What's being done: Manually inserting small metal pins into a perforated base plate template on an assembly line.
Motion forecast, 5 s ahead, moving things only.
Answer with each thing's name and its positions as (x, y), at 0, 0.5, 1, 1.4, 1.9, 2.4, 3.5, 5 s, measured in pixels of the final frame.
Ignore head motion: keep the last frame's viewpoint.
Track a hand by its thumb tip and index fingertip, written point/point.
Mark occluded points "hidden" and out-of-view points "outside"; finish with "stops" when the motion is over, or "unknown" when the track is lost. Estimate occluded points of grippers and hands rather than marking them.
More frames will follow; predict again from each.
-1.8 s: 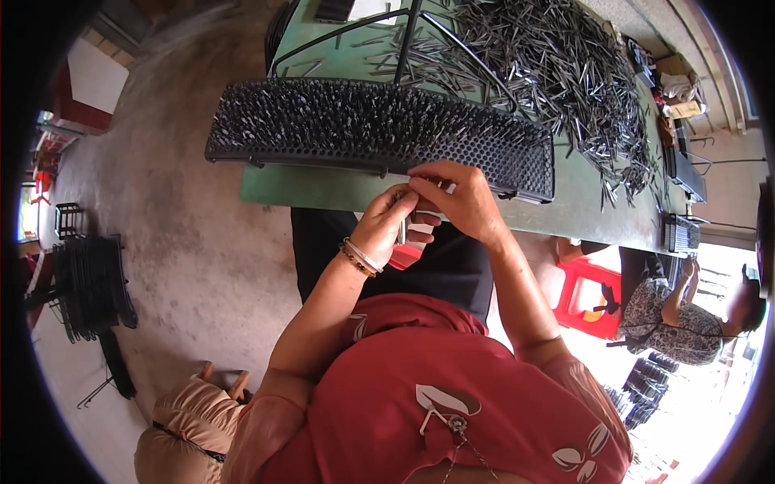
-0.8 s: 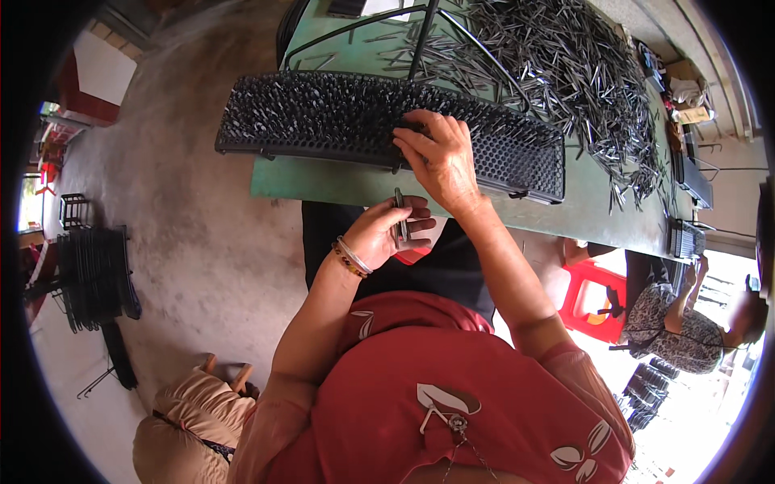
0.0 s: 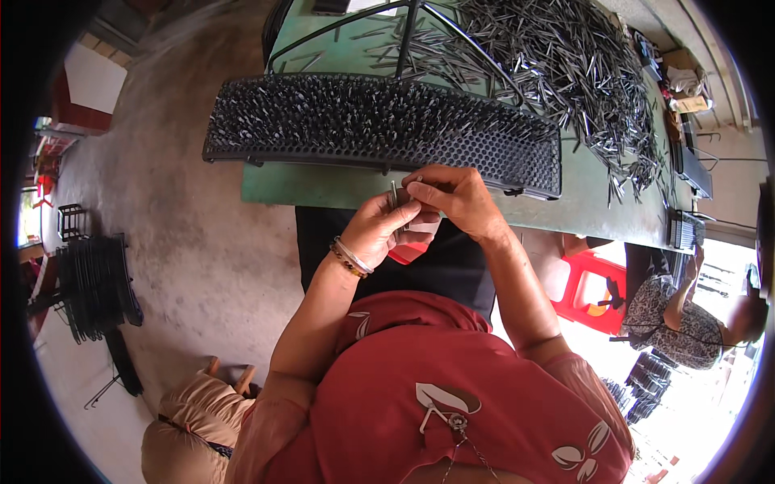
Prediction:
small bunch of metal pins: (396, 208) (390, 209) (395, 216) (396, 218) (400, 219) (406, 217) (462, 206) (433, 189)
left hand: (412, 200)/(427, 199) (400, 192)/(418, 191) (407, 202)/(423, 198) (404, 211)/(422, 198) (407, 212)/(426, 202) (409, 208)/(435, 204) (453, 174)/(477, 183) (451, 183)/(456, 186)
right hand: (415, 190)/(412, 185) (430, 137)/(427, 130) (406, 147)/(407, 132) (407, 148)/(407, 130) (408, 149)/(408, 130) (409, 150)/(402, 133) (475, 205)/(477, 190) (491, 156)/(483, 146)

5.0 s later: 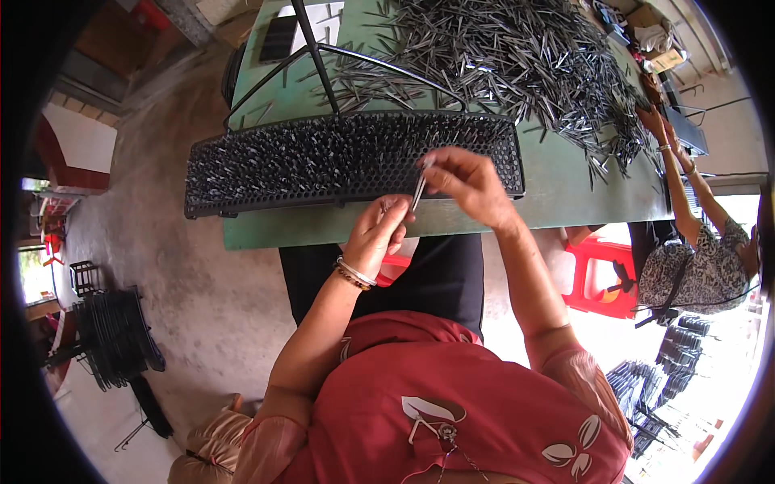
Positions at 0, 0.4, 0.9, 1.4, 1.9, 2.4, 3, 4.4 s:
small bunch of metal pins: (385, 214) (400, 210) (414, 230) (412, 224) (404, 205) hidden hidden hidden
left hand: (400, 205)/(409, 206) (420, 205)/(420, 199) (414, 222)/(433, 211) (414, 218)/(429, 207) (420, 204)/(426, 186) (428, 211)/(433, 197) (455, 97)/(460, 87) (455, 96)/(455, 66)
right hand: (431, 171)/(423, 162) (444, 176)/(440, 168) (440, 145)/(437, 133) (440, 145)/(435, 131) (435, 188)/(431, 177) (457, 138)/(457, 128) (539, 148)/(543, 137) (549, 169)/(549, 165)

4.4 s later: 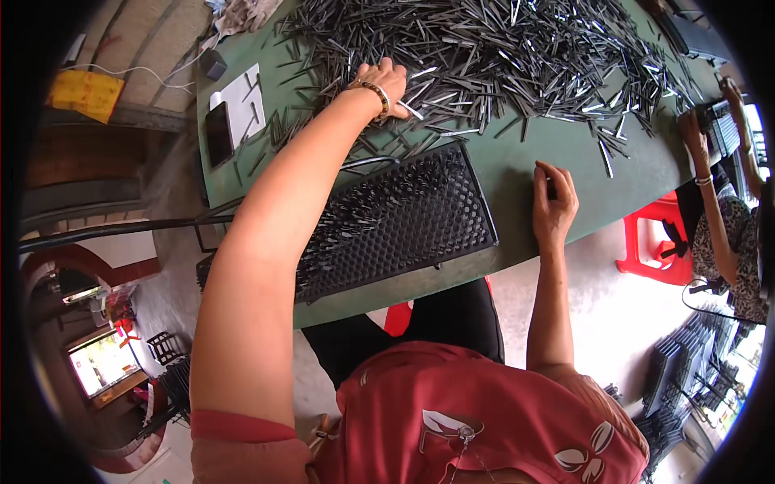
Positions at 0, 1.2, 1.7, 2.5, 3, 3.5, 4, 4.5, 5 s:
thick bundle of metal pins: hidden (364, 66) (410, 56) (439, 27) (425, 26) (439, 28) (448, 17) (425, 33) (423, 190)
left hand: (406, 114)/(393, 77) (352, 41)/(358, 44) (403, 18)/(405, 31) (456, 8)/(448, 8) (448, 10)/(420, 0) (456, 6)/outside (443, 0)/(451, 1) (407, 8)/(432, 14) (446, 186)/(458, 181)
right hand: (541, 172)/(541, 165) (540, 172)/(540, 164) (496, 72)/(474, 70) (487, 19)/(467, 13) (467, 30)/(447, 22) (471, 25)/(452, 22) (479, 10)/(462, 2) (442, 1)/(423, 6) (429, 120)/(424, 112)

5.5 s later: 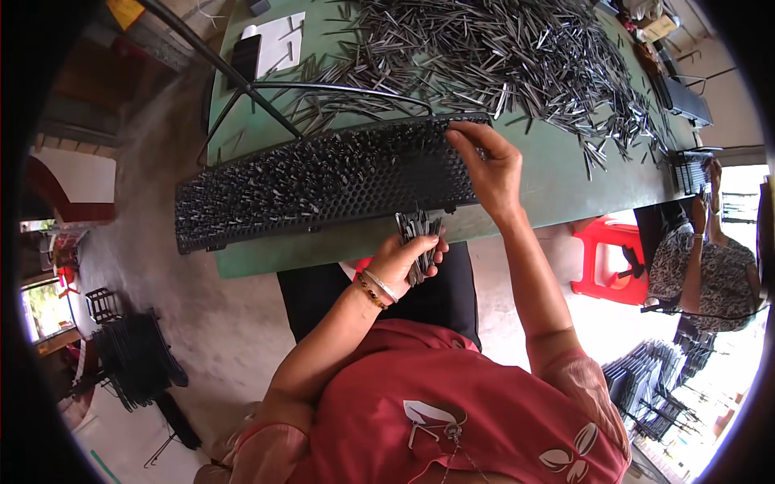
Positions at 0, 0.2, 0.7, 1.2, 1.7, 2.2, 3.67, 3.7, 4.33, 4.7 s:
thick bundle of metal pins: (419, 243) (412, 244) (401, 241) (404, 237) (407, 239) (404, 237) (406, 236) stops
left hand: (435, 238)/(442, 235) (431, 239)/(435, 235) (420, 234)/(424, 230) (422, 228)/(425, 221) (424, 229)/(426, 225) (423, 231)/(423, 226) (428, 228)/(428, 222) (428, 228)/(428, 222) (424, 226)/(425, 220) (431, 225)/(433, 218)
right hand: (454, 138)/(454, 126) (437, 139)/(437, 127) (432, 167)/(431, 157) (429, 199)/(428, 197) (451, 139)/(450, 127) (441, 135)/(436, 124) (449, 135)/(449, 125) (447, 137)/(448, 126) (444, 150)/(439, 137) (430, 209)/(431, 202)

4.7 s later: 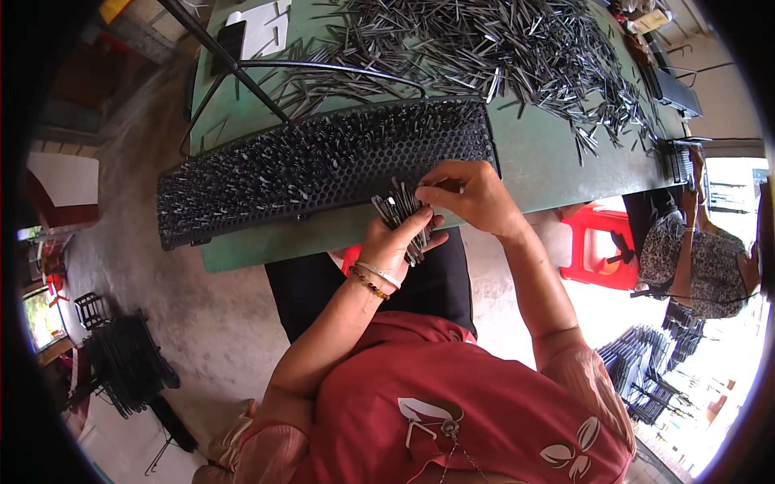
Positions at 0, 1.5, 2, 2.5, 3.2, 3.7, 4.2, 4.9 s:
right hand: (425, 193)/(426, 186) (446, 129)/(443, 115) (451, 134)/(451, 120) (434, 197)/(436, 195) (469, 118)/(471, 107) (468, 127)/(472, 117) (464, 128)/(468, 116) (467, 127)/(466, 115)

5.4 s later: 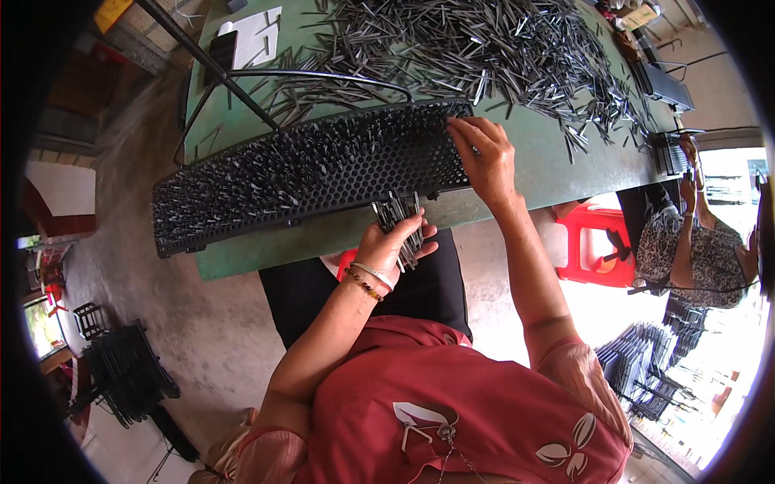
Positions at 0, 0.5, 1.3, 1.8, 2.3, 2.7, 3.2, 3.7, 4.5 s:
left hand: (418, 217)/(421, 213) (419, 218)/(422, 207) (432, 216)/(434, 212) (425, 209)/(426, 206) (424, 212)/(424, 208) (423, 212)/(424, 207) (426, 208)/(427, 204) (426, 210)/(432, 208) (434, 212)/(443, 208)
right hand: (457, 131)/(455, 119) (430, 184)/(427, 175) (445, 177)/(439, 177) (482, 105)/(483, 95) (466, 118)/(468, 107) (466, 119)/(468, 108) (444, 167)/(443, 154) (481, 106)/(486, 93) (430, 194)/(432, 195)

